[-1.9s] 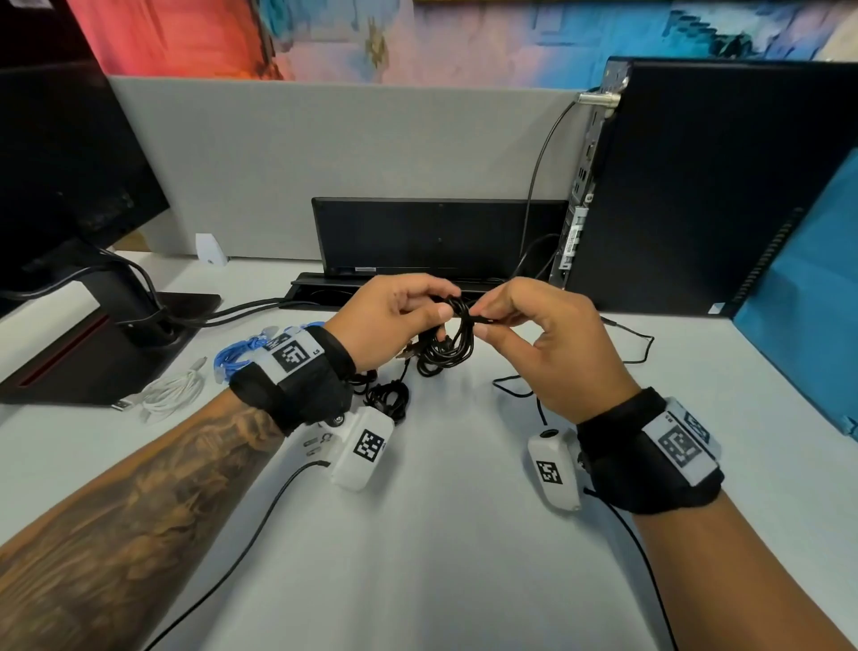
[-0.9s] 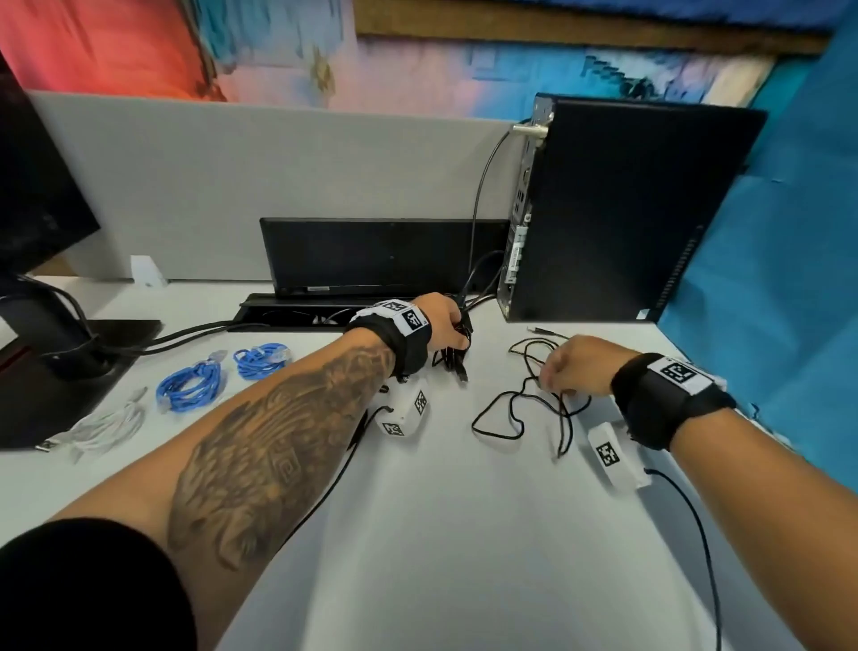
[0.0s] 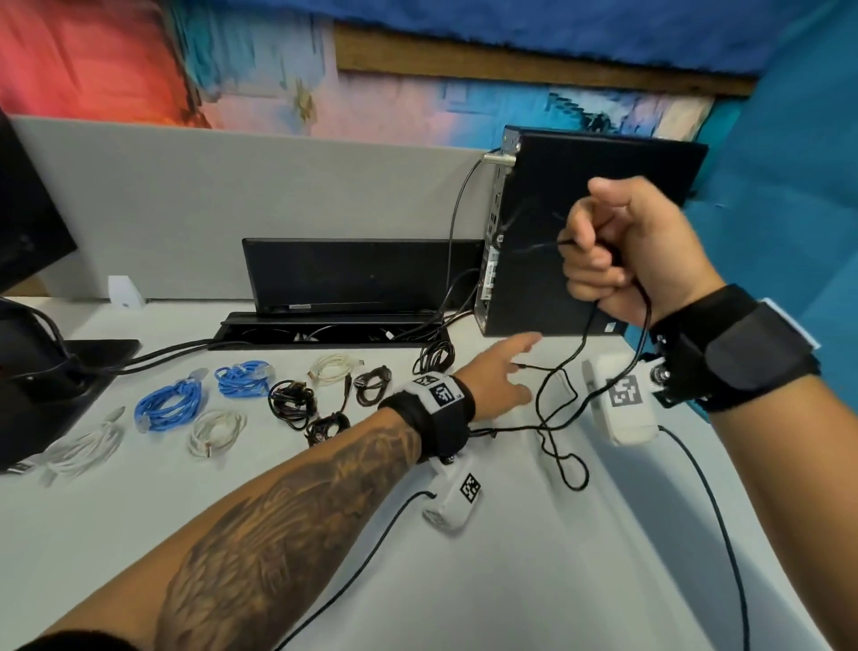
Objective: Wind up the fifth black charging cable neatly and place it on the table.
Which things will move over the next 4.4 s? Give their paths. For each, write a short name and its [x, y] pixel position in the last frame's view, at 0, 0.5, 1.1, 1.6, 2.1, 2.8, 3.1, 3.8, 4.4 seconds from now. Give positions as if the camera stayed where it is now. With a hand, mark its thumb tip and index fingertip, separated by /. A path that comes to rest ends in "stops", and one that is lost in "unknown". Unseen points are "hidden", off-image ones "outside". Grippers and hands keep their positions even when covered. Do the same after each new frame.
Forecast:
black charging cable: [570, 383] [565, 421] [562, 474] [552, 503] outside [340, 649] [298, 632] [304, 557] [286, 547]
left hand: [528, 393]/[543, 346] [521, 416]/[546, 419] [505, 373]/[510, 345] [436, 359]/[445, 375] [341, 456]/[358, 487] [278, 524]/[315, 557] [223, 497]/[242, 481] [287, 464]/[314, 458] [266, 511]/[285, 517]
right hand: [588, 191]/[591, 239] [543, 346]/[575, 378] [541, 401]/[548, 400] [541, 414]/[561, 409] [413, 390]/[407, 395] [325, 494]/[330, 518] [321, 531]/[306, 561] [362, 502]/[344, 445] [389, 464]/[369, 473]

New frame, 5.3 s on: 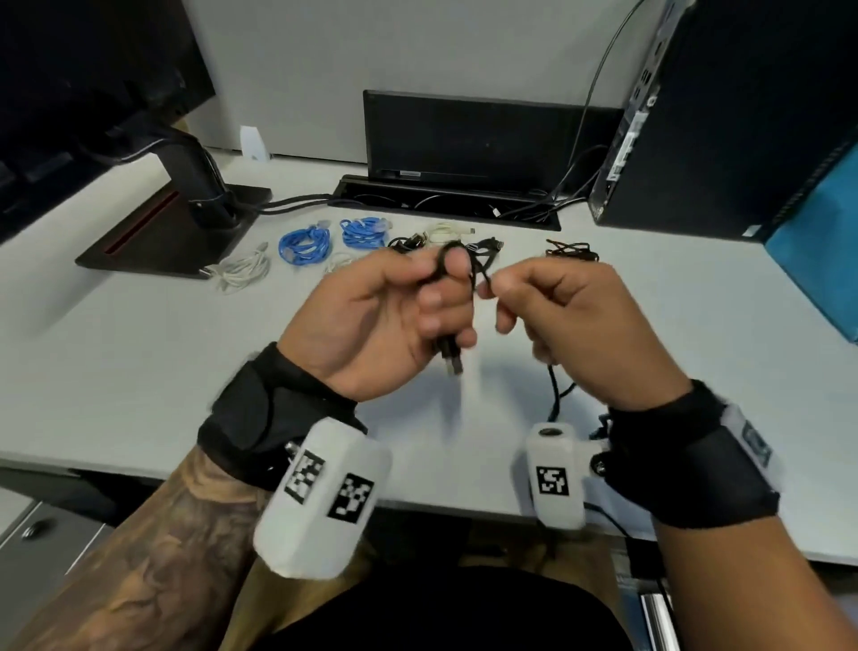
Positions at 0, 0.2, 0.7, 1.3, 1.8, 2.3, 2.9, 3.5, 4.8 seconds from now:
black charging cable: [463, 289] [418, 287] [479, 307] [432, 316] [431, 285] [446, 329] [401, 290] [387, 262] [467, 257]
left hand: [438, 261]/[468, 266] [390, 238]/[419, 225] [465, 305]/[468, 351] [430, 281]/[446, 292] [416, 232]/[441, 229] [455, 291]/[475, 341] [398, 257]/[425, 270] [352, 209]/[385, 206] [445, 211]/[463, 245]
right hand: [502, 281]/[484, 299] [441, 355]/[436, 382] [495, 301]/[493, 313] [456, 358]/[432, 372] [469, 306]/[455, 327] [486, 281]/[488, 302] [443, 346]/[443, 368] [439, 331]/[436, 352] [483, 267]/[499, 288]

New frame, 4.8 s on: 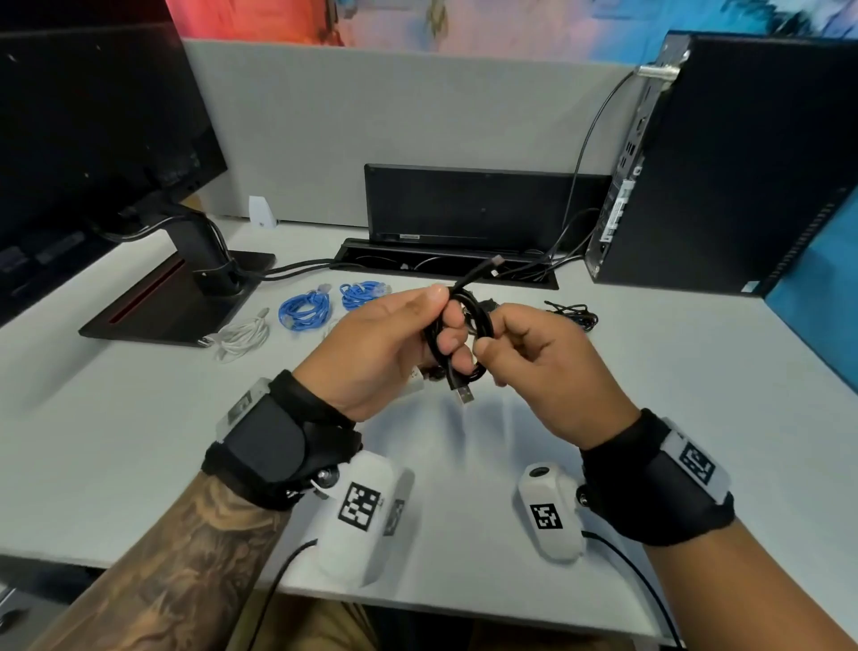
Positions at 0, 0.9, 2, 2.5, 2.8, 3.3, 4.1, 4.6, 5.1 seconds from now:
black charging cable: [460, 336] [482, 346] [475, 328] [487, 321] [478, 319] [478, 324] [527, 316] [549, 332] [532, 305]
left hand: [437, 291]/[455, 326] [476, 323]/[488, 326] [453, 292]/[465, 318] [474, 305]/[471, 302] [465, 305]/[469, 299] [475, 314]/[473, 306] [514, 306]/[529, 305] [549, 310]/[568, 317] [534, 303]/[546, 267]
right hand: [477, 345]/[494, 364] [519, 270]/[514, 278] [472, 315]/[471, 300] [490, 293]/[492, 297] [485, 313]/[478, 290] [487, 307]/[481, 297] [568, 249]/[550, 263] [552, 262]/[547, 279] [578, 260]/[564, 272]

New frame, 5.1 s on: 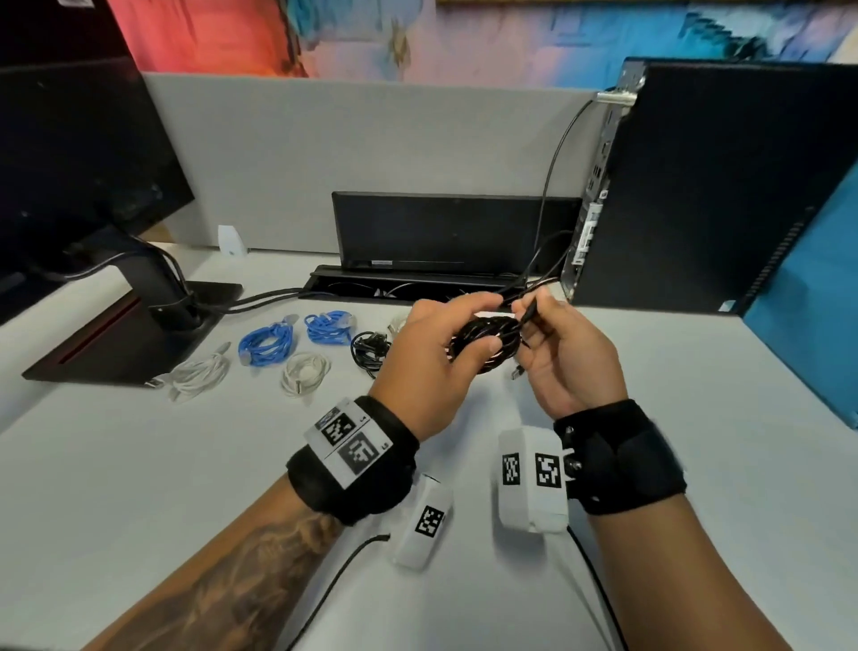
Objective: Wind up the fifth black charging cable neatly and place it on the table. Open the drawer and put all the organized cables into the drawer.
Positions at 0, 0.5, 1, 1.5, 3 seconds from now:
black charging cable: [488, 341] [492, 401] [448, 431] hidden hidden
left hand: [491, 338]/[502, 300] [497, 377]/[495, 366] [302, 350]/[311, 352] outside outside
right hand: [539, 290]/[523, 303] [560, 334]/[549, 332] outside [298, 649]/[303, 615] outside

